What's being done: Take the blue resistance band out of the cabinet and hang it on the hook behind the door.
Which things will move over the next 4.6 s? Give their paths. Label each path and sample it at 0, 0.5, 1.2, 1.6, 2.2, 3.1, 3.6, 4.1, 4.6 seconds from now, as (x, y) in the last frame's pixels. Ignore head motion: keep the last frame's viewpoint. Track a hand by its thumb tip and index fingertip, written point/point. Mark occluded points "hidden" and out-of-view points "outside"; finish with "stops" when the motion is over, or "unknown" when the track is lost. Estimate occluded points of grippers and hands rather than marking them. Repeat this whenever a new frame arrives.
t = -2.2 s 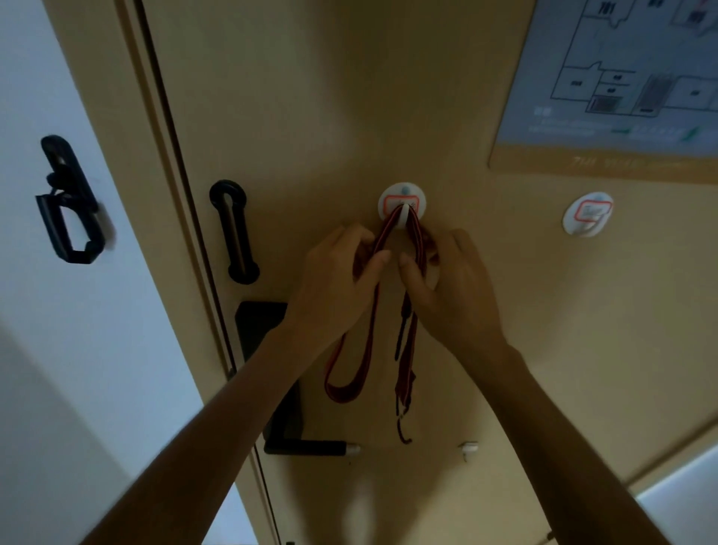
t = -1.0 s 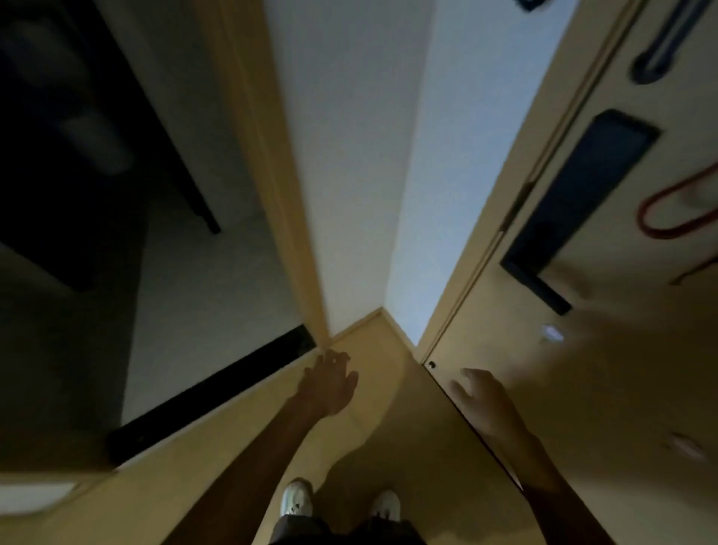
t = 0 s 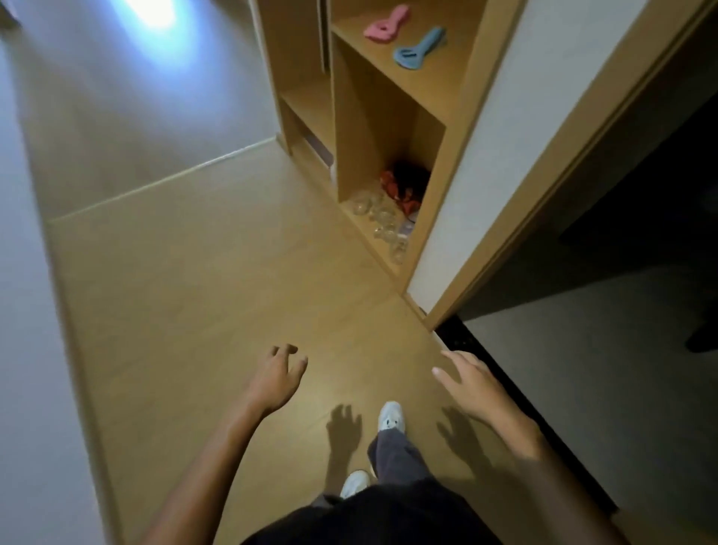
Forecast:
blue resistance band: (417, 49) (417, 49) (417, 49) (417, 49) (417, 52) (421, 46) (382, 137) (227, 291) (272, 437)
blue resistance band: (418, 48) (418, 48) (418, 48) (418, 48) (419, 51) (422, 45) (384, 136) (226, 292) (271, 439)
left hand: (304, 357)/(294, 351) (313, 245)/(305, 246) (256, 109)/(256, 116) (325, 47)/(329, 49) (389, 12)/(390, 18) (413, 4)/(418, 13) (415, 76)/(425, 85) (333, 217)/(351, 235) (403, 334)/(422, 352)
right hand: (435, 366)/(442, 347) (409, 250)/(414, 245) (343, 114)/(350, 114) (384, 62)/(391, 63) (415, 28)/(434, 44) (420, 33)/(432, 32) (385, 120)/(385, 123) (221, 283)/(216, 283) (271, 431)/(267, 427)

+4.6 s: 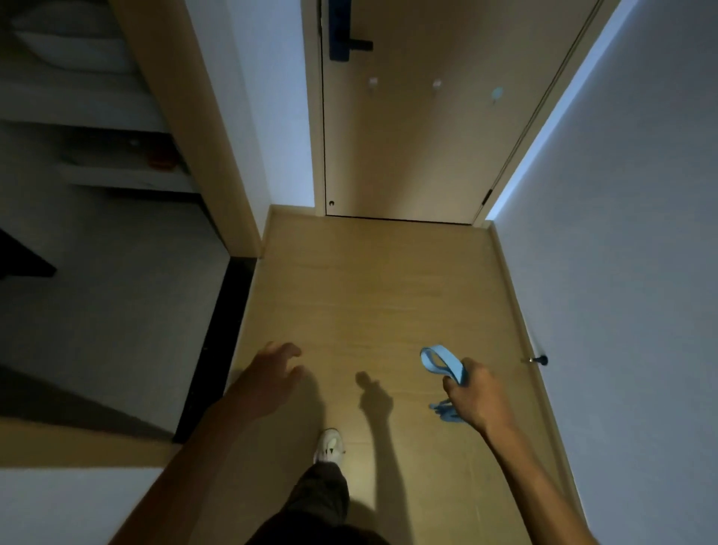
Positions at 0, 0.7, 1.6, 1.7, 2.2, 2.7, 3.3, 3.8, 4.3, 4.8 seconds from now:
blue resistance band: (450, 380) (513, 258) (499, 120) (501, 113) outside outside outside outside outside outside
blue resistance band: (452, 378) (516, 251) (500, 111) (503, 104) outside outside outside outside outside outside
left hand: (312, 363)/(298, 356) (420, 194)/(415, 194) (421, 75)/(413, 84) (425, 68)/(422, 71) outside outside outside outside outside outside
right hand: (452, 379)/(454, 382) (516, 246)/(522, 244) (500, 108)/(505, 98) (502, 100)/(507, 95) outside outside outside outside outside outside

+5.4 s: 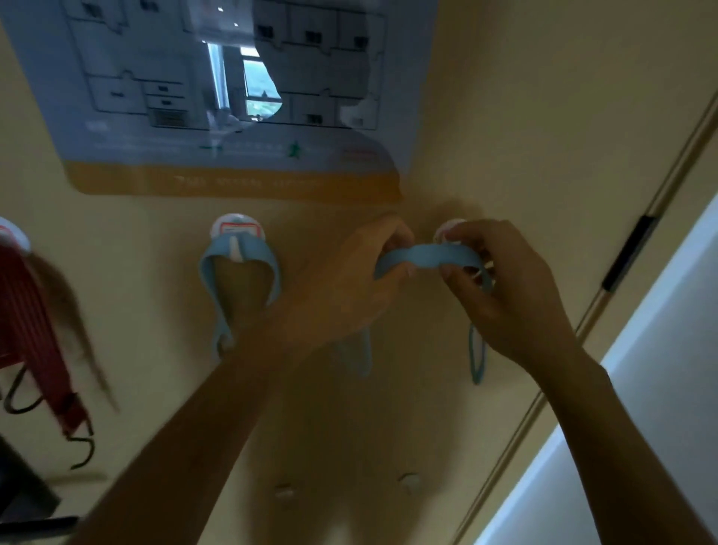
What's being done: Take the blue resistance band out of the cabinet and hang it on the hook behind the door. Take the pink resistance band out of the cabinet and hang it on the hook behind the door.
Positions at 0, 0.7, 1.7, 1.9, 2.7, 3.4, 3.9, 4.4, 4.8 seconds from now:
blue resistance band: (429, 267) (446, 282) (430, 303) (430, 303) hidden hidden hidden hidden hidden
left hand: (415, 262)/(417, 249) (458, 254)/(444, 242) (325, 485)/(312, 468) outside unknown
right hand: (446, 267)/(449, 240) (464, 267)/(471, 245) (418, 470)/(417, 462) outside/(365, 543) unknown

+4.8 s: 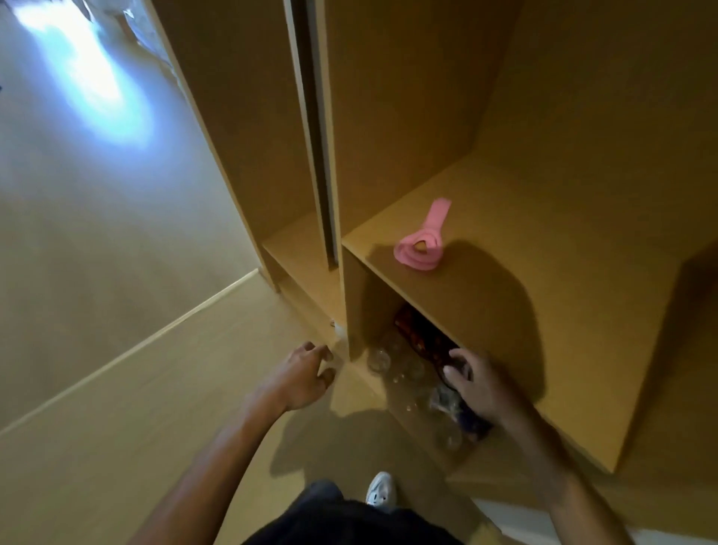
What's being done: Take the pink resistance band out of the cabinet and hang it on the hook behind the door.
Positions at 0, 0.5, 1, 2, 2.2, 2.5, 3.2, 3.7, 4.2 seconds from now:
pink resistance band: (423, 239) (422, 235) (423, 242) outside outside outside hidden hidden hidden
pink resistance band: (424, 237) (424, 233) (425, 241) outside outside outside hidden hidden hidden
left hand: (335, 363)/(334, 349) (385, 236)/(391, 233) (390, 220)/(393, 219) (502, 389)/(507, 387) outside outside outside unknown
right hand: (444, 365)/(448, 351) (416, 224)/(429, 229) (411, 216)/(439, 224) (555, 544)/outside outside outside unknown

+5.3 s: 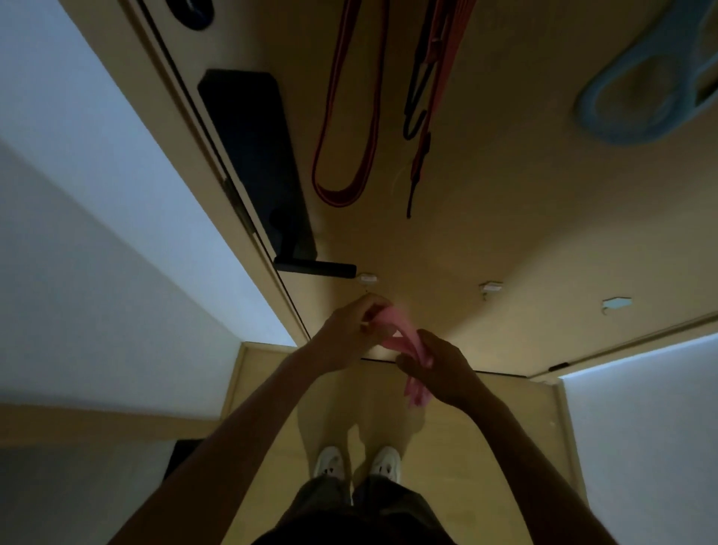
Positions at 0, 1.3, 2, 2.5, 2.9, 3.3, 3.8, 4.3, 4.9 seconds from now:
pink resistance band: (406, 346) (365, 295) (364, 300) (366, 296) (370, 302) stops
pink resistance band: (408, 344) (368, 295) (366, 299) (365, 303) (370, 316) (428, 323) (497, 307) (492, 308) (489, 302)
left hand: (396, 325)/(394, 304) (358, 301)/(358, 286) (359, 301)/(366, 288) (355, 301)/(356, 294) (364, 315)/(357, 308) (430, 328)/(425, 314) (487, 310)/(487, 295) (479, 309)/(477, 299) (476, 298)/(473, 296)
right hand: (397, 355)/(404, 346) (386, 303)/(380, 295) (380, 311)/(373, 298) (380, 315)/(378, 308) (382, 319)/(380, 311) (430, 334)/(433, 320) (506, 311)/(507, 301) (498, 314)/(499, 299) (489, 309)/(493, 295)

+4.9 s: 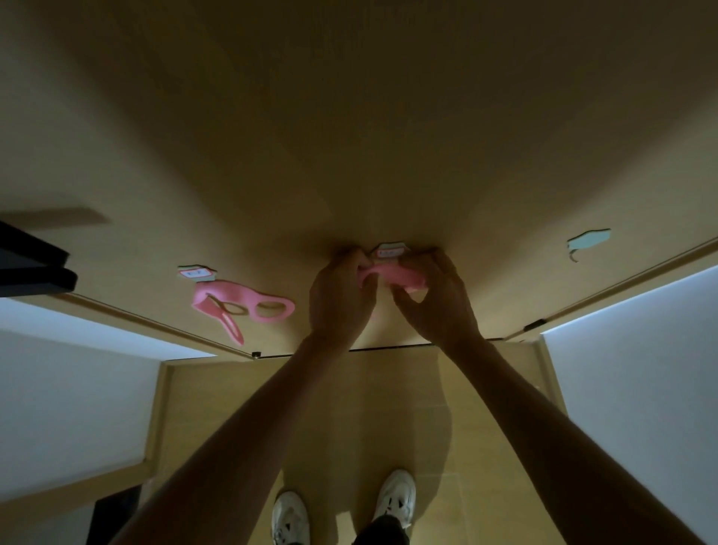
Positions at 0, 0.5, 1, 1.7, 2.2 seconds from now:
pink resistance band: (392, 275) (390, 270) (391, 282) (390, 282) (379, 288)
left hand: (371, 273)/(366, 270) (376, 271)/(374, 269) (385, 284)/(377, 277) (379, 289)/(371, 281) (336, 289)/(326, 262)
right hand: (395, 286)/(399, 262) (405, 271)/(405, 270) (396, 279)/(398, 271) (399, 285)/(409, 268) (391, 293)/(402, 275)

